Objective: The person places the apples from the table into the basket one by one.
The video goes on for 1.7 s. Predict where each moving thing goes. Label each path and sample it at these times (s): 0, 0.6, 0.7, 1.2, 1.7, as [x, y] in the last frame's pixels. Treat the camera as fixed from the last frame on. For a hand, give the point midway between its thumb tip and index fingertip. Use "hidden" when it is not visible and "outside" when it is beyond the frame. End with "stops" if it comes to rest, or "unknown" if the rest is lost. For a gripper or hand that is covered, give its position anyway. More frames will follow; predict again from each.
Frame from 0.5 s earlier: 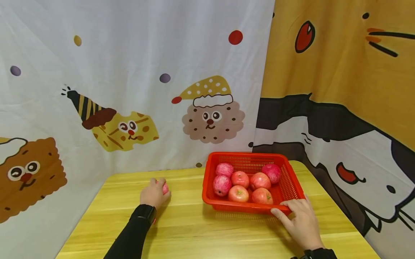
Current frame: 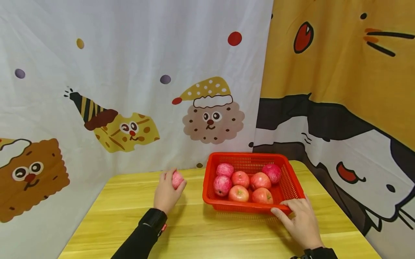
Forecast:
pink-red apple: [176, 180] [269, 189] [271, 189] [285, 188] [287, 187]
left hand: [183, 177] [278, 191] [280, 191] [281, 191] [285, 195]

